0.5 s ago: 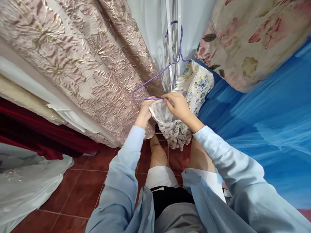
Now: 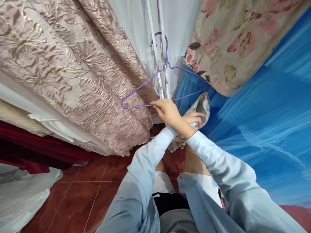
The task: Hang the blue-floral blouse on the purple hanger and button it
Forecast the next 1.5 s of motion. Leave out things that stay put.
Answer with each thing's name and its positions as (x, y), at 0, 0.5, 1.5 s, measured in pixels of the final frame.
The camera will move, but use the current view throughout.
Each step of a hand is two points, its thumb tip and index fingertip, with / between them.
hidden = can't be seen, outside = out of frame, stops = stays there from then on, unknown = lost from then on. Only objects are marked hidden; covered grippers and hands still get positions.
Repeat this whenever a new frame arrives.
blue-floral blouse: (195, 118) (178, 138) (182, 123)
purple hanger: (165, 81) (171, 75) (171, 75)
left hand: (207, 123)/(208, 118) (182, 118)/(182, 120) (175, 102)/(164, 113)
right hand: (154, 107)/(149, 105) (181, 104)/(177, 109) (191, 85)/(187, 102)

